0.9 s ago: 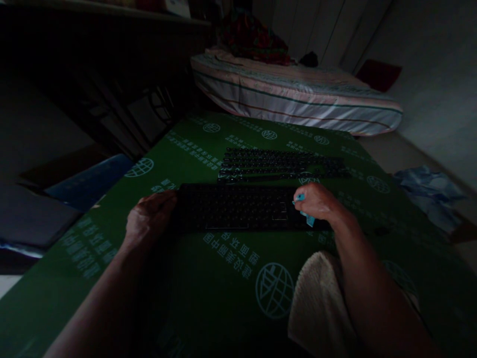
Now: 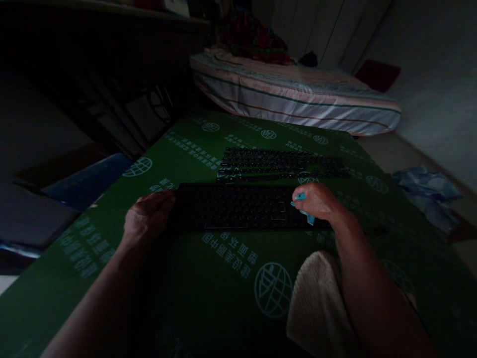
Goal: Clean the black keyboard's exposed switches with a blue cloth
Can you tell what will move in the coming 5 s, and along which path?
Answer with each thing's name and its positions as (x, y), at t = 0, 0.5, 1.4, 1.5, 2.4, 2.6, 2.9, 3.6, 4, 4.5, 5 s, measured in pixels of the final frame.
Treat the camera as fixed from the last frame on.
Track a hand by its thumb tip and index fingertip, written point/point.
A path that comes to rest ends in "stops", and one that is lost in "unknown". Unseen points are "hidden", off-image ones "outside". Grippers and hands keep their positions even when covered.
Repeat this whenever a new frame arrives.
right hand: (298, 205)/(293, 205) (304, 196)/(300, 196) (303, 198)/(300, 197) (303, 196)/(300, 195) (303, 204)/(299, 203) (303, 204)/(301, 206) (304, 206)/(302, 208) (301, 205)/(295, 207) (300, 205)/(296, 206) (301, 205)/(295, 206) (296, 204)/(292, 206)

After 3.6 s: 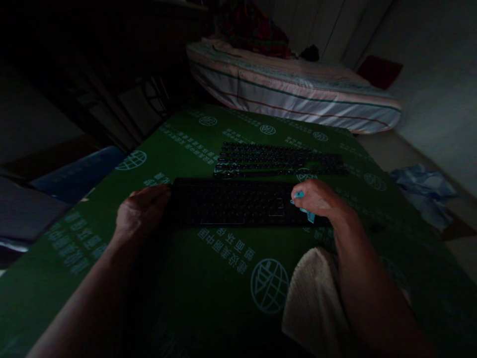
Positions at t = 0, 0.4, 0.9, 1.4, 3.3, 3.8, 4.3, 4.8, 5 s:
small blue cloth: (304, 206) (302, 204) (303, 205) (299, 204) (305, 203) (307, 201) (308, 199) (311, 198) (312, 198)
right hand: (299, 202)/(293, 204) (298, 202)/(293, 202) (299, 202)/(293, 203) (294, 201)/(289, 203) (300, 199)/(297, 201) (301, 197)/(298, 198) (302, 196)/(299, 195) (305, 195)/(302, 194) (306, 194)/(303, 193)

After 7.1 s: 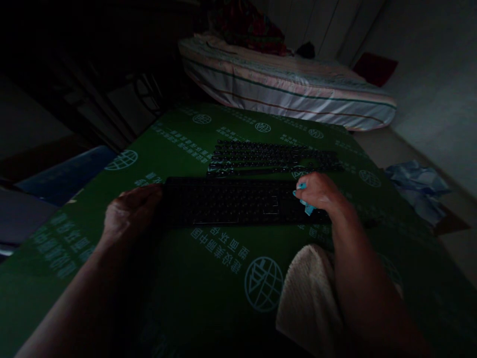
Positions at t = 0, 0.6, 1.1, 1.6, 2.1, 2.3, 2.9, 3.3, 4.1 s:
small blue cloth: (304, 199) (306, 198) (306, 197) (303, 201) (305, 203) (308, 202) (308, 202) (297, 202) (293, 204)
right hand: (298, 194)/(296, 194) (299, 195)/(297, 193) (298, 193)/(296, 192) (297, 199)/(294, 199) (302, 200)/(296, 201) (305, 200)/(298, 201) (305, 201)/(299, 201) (293, 201)/(288, 202) (290, 200)/(286, 202)

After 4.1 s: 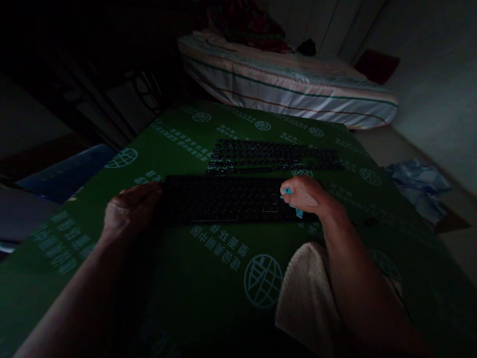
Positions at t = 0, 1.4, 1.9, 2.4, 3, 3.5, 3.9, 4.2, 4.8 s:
small blue cloth: (293, 202) (302, 199) (311, 194) (315, 191) (311, 193) (312, 191) (312, 192) stops
right hand: (289, 198)/(286, 200) (297, 196)/(292, 198) (304, 190)/(300, 191) (309, 187)/(305, 187) (306, 187)/(303, 187) (307, 186)/(304, 186) (308, 188)/(304, 187) (308, 189)/(304, 189) (305, 192)/(300, 192)

